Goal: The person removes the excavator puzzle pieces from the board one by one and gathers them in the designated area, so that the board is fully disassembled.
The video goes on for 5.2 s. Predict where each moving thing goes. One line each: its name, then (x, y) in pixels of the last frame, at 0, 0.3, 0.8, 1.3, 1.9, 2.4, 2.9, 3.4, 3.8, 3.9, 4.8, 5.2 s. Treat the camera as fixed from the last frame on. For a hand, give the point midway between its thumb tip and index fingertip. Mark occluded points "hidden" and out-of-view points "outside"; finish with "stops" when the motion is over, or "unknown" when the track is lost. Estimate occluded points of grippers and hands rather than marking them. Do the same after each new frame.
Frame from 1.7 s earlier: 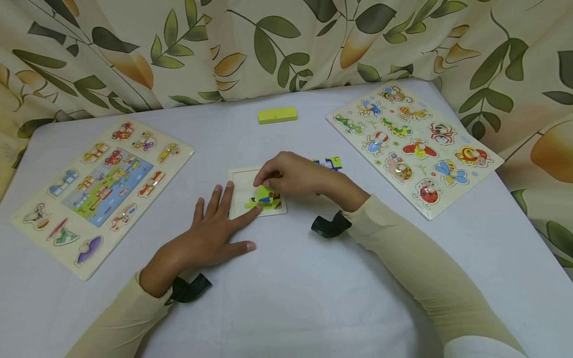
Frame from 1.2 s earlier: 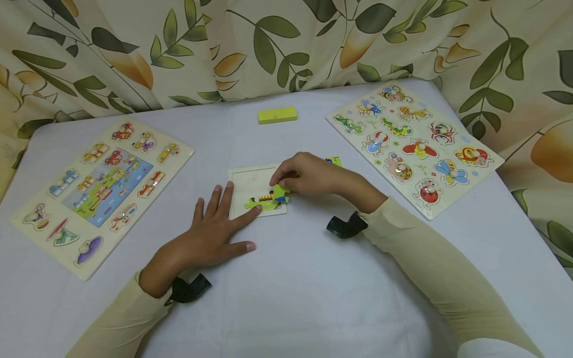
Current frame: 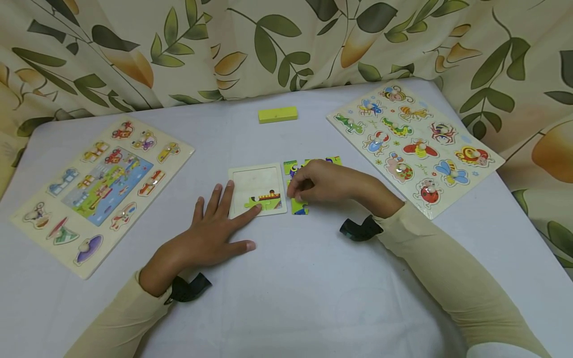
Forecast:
green edge puzzle piece with track stripe: (260, 203) (260, 203) (260, 203) (260, 203) (260, 203) (260, 203) (259, 204) (257, 203) (260, 197) (261, 195) (289, 192) (299, 192)
right hand: (304, 199) (303, 200) (302, 193) (298, 187) (281, 184) (268, 188) (265, 191) (264, 198) (267, 189) (268, 188) (295, 184) (303, 185)

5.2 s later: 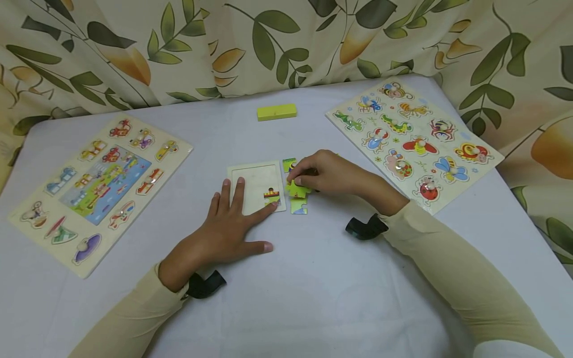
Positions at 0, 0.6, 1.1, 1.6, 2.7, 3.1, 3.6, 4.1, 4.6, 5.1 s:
green edge puzzle piece with track stripe: (298, 190) (306, 197) (315, 201) (322, 205) stops
right hand: (302, 183) (309, 189) (320, 194) (325, 198) (325, 197) (326, 192) (319, 188) (306, 185) (295, 184) (281, 184)

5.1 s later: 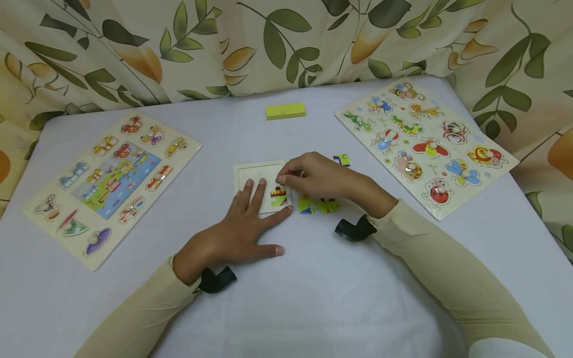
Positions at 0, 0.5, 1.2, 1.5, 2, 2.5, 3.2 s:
green and orange corner puzzle piece: (279, 197) (279, 197) (278, 198) (278, 199) (280, 193) (296, 191) hidden
right hand: (289, 184) (283, 186) (285, 190) (285, 193) (287, 190) (303, 186) unknown

